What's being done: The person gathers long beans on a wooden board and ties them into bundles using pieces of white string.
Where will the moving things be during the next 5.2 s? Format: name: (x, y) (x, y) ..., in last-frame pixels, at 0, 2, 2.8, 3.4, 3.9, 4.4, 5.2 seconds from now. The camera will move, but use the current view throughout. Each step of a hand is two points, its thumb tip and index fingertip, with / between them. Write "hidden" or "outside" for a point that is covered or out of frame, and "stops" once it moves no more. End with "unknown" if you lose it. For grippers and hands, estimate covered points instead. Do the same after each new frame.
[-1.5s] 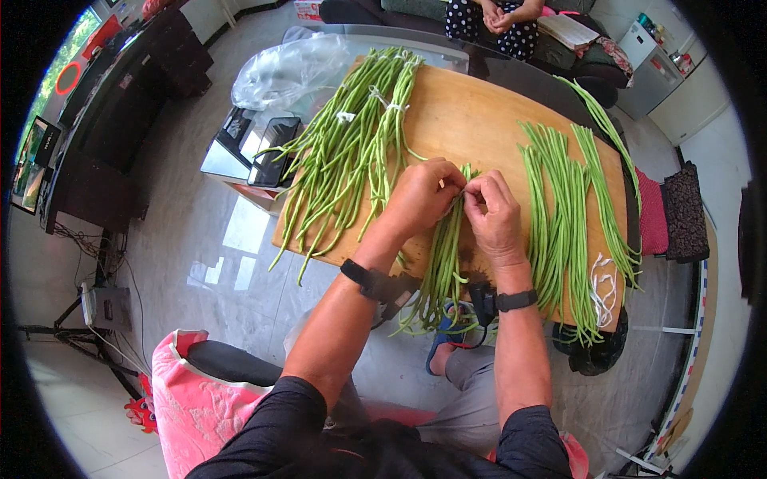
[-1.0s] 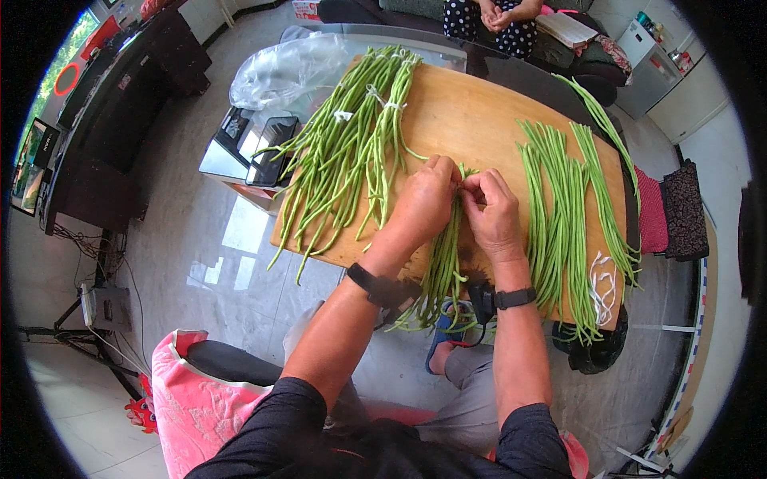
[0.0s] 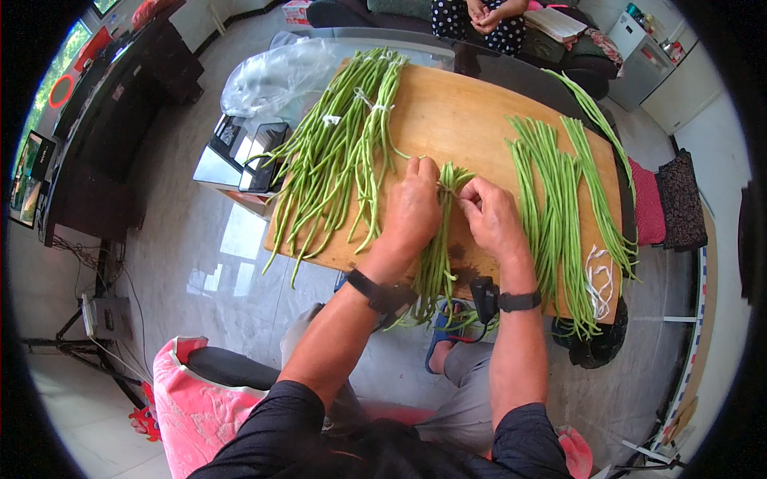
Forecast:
bundle of long green beans: (437, 244) (476, 215) (484, 204) (483, 206) (493, 214) (495, 221) (481, 212)
piece of white string: (448, 189) (504, 128) (539, 126) (546, 132) (562, 134) (553, 132) (539, 127)
left hand: (428, 186)/(430, 175) (492, 250)/(494, 239) (468, 248)/(469, 184) (467, 244)/(464, 191) (471, 255)/(470, 219) (489, 266)/(483, 220) (472, 229)/(480, 212)
right hand: (464, 200)/(468, 197) (477, 185)/(463, 182) (497, 161)/(486, 158) (497, 154)/(489, 165) (513, 151)/(510, 173) (515, 154)/(512, 179) (501, 152)/(496, 165)

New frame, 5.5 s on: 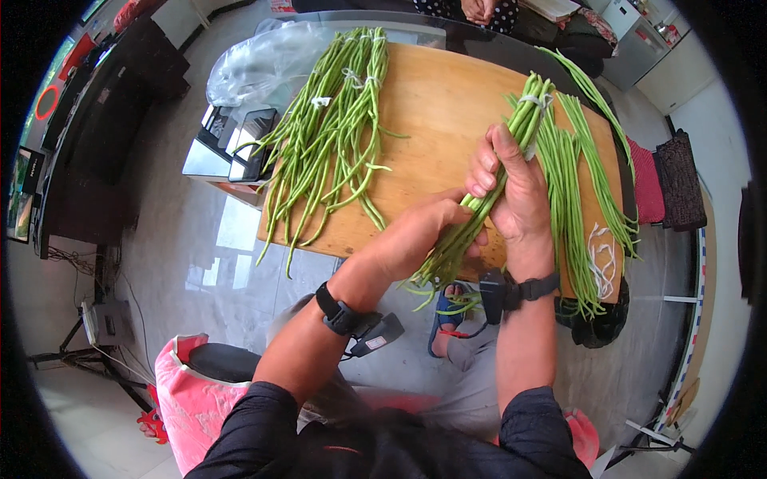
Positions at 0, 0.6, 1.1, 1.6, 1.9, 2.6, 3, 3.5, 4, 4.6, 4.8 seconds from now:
bundle of long green beans: (487, 198) (480, 201) (471, 195) (426, 177) (417, 183) (405, 179) (405, 169) (422, 176) (418, 176) (422, 183) (420, 183)
piece of white string: (535, 102) (532, 107) (524, 108) (439, 65) (443, 64) (430, 66) (454, 58) (471, 69) (465, 75) stops
piece of white string: hidden hidden hidden hidden hidden hidden hidden (597, 255) (601, 256) (638, 217) (676, 222)
left hand: (471, 217)/(490, 213) (495, 227)/(483, 241) (483, 204)/(484, 223) (437, 125)/(453, 149) (427, 121)/(446, 147) (415, 118)/(435, 143) (415, 136)/(435, 155) (437, 150)/(445, 170) (431, 152)/(436, 174) (436, 156)/(441, 178) (436, 160)/(442, 181)
right hand: (507, 130)/(501, 146) (494, 129)/(494, 147) (497, 125)/(477, 136) (418, 218)/(403, 245) (390, 271)/(396, 303) (364, 382)/(386, 379) (371, 403)/(383, 388) (614, 220)/(613, 223) (609, 253)/(614, 266) (638, 218)/(637, 225) (681, 219)/(679, 221)

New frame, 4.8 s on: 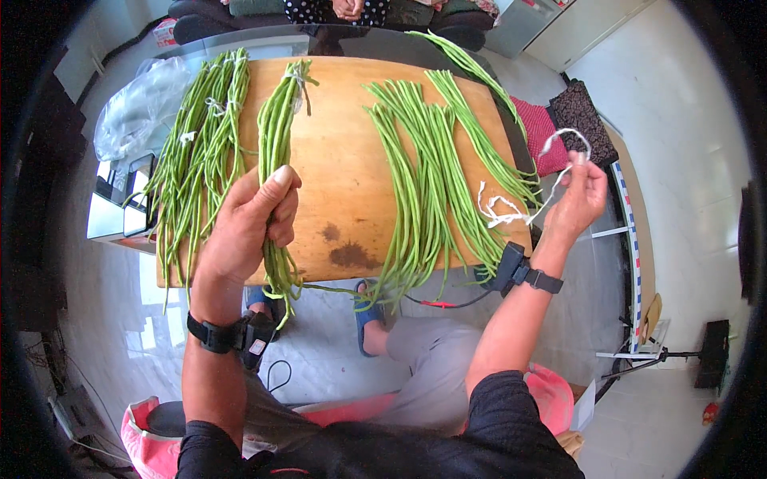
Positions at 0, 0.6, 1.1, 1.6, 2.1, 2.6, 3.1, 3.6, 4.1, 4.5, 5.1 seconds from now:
bundle of long green beans: (274, 195) (279, 197) (293, 203) (279, 202) (286, 201) (298, 206) (318, 209) (335, 218) (342, 210) (318, 210) (307, 200)
piece of white string: (297, 77) (297, 78) (304, 94) (275, 91) (301, 85) (324, 91) (357, 98) (379, 116) (379, 118) (357, 103) (370, 81)
piece of white string: (575, 162) (503, 170) (359, 208) (367, 165) (366, 156) (363, 150) (357, 164) (317, 209) (302, 210) (280, 204) (297, 194)
left hand: (284, 169)/(297, 188) (290, 172)/(298, 190) (312, 180)/(308, 206) (289, 171)/(311, 187) (301, 177)/(333, 190) (317, 189)/(320, 218) (342, 209)/(326, 237) (352, 225)/(350, 193) (354, 233)/(368, 230) (321, 185)/(343, 216) (299, 188)/(336, 211)
right hand: (580, 157)/(579, 160) (509, 158)/(508, 153) (371, 172)/(383, 173) (357, 158)/(369, 166) (359, 150)/(370, 162) (364, 148)/(377, 160) (361, 140)/(367, 157) (288, 183)/(278, 185) (217, 282)/(194, 254) (373, 139)/(364, 148) (317, 218)/(288, 205)

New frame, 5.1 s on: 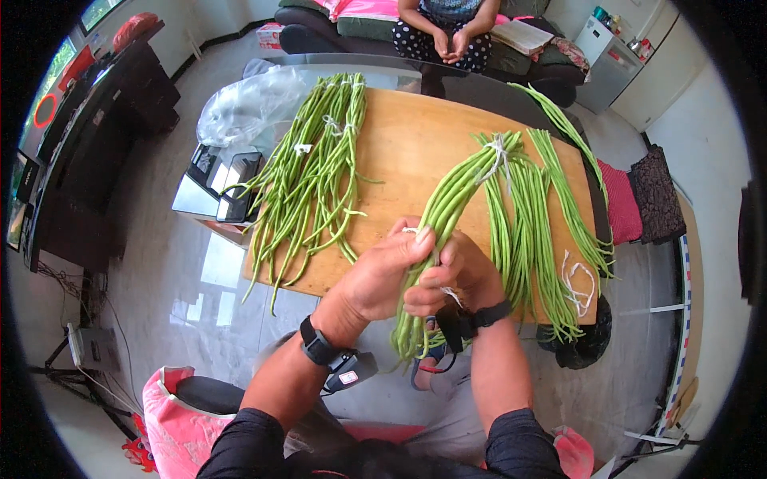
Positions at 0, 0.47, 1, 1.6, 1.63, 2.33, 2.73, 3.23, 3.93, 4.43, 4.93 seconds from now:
bundle of long green beans: (428, 242) (414, 231) (411, 229) (414, 229) (414, 227) (438, 222) (416, 228) (422, 230) (411, 234) (409, 227) (403, 238)
piece of white string: (499, 148) (475, 161) (436, 155) (447, 150) (449, 149) (483, 169) (461, 165) (491, 145) (460, 165) (446, 164) (443, 172)
piece of white string: (411, 231) (424, 230) (427, 234) (417, 238) (416, 235) (379, 239) (398, 220) (423, 225) (422, 224) (420, 217) (419, 231)
left hand: (424, 230)/(450, 256) (421, 225)/(426, 257) (429, 228)/(423, 244) (421, 241)/(416, 233) (420, 243)/(416, 234) (435, 260)/(444, 245) (411, 216)/(432, 238) (401, 208)/(441, 238) (407, 206)/(434, 238) (420, 211)/(424, 225) (412, 218)/(423, 229)
right hand: (425, 256)/(397, 238) (440, 228)/(432, 238) (446, 242)/(445, 242) (427, 248)/(430, 249) (425, 247)/(428, 248) (390, 250)/(384, 248) (462, 230)/(450, 228) (439, 204)/(408, 201) (436, 221)/(427, 224) (434, 224)/(437, 231) (429, 228)/(436, 237)

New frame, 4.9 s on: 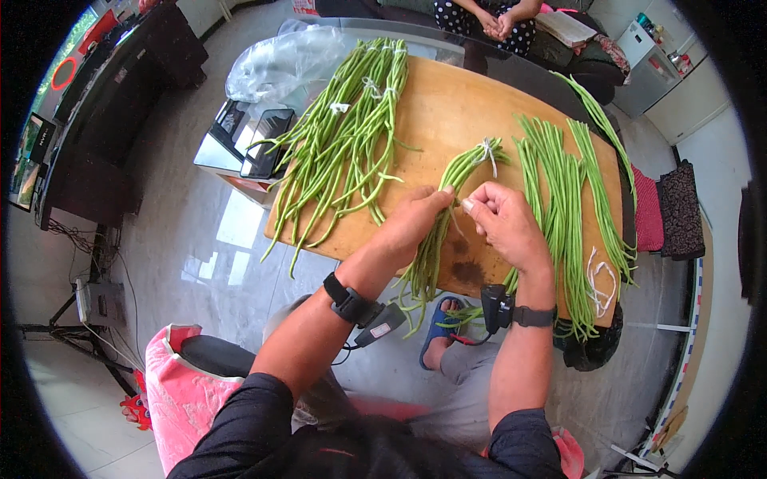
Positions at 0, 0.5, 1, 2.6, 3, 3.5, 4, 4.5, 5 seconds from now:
bundle of long green beans: (440, 210) (436, 213) (434, 231) stops
piece of white string: (455, 205) (449, 207) (443, 210) (444, 208) (442, 199) (442, 194) (449, 198) (440, 191) (438, 190)
left hand: (450, 191)/(459, 204) (446, 198)/(430, 188) (432, 201)/(432, 191) (439, 203)/(438, 206) (442, 199)/(440, 206) (443, 198)/(436, 206) (444, 198)/(435, 205) (440, 196)/(435, 201) (434, 199)/(428, 200)
right hand: (467, 203)/(472, 214) (468, 195)/(472, 208) (453, 197)/(459, 208) (452, 226)/(458, 227) (450, 206)/(452, 209) (454, 194)/(457, 197) (458, 211)/(460, 196) (447, 202)/(451, 205) (441, 206)/(443, 205)

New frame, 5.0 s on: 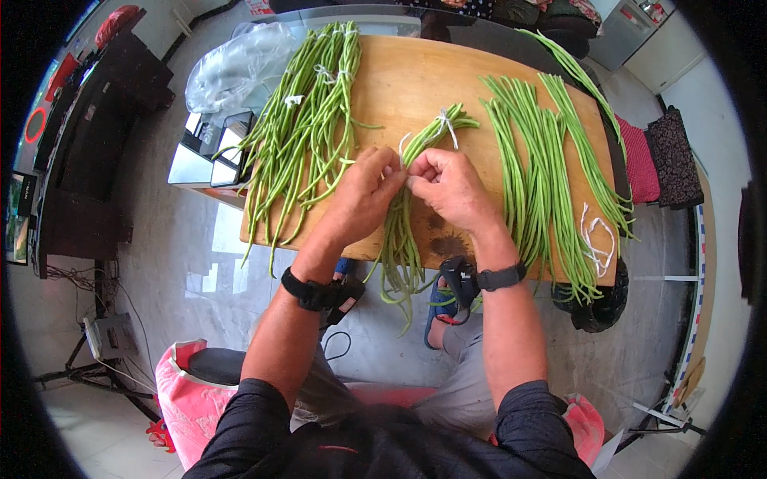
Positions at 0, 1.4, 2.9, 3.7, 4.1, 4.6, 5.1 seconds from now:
piece of white string: (404, 165) (417, 174) (406, 179) stops

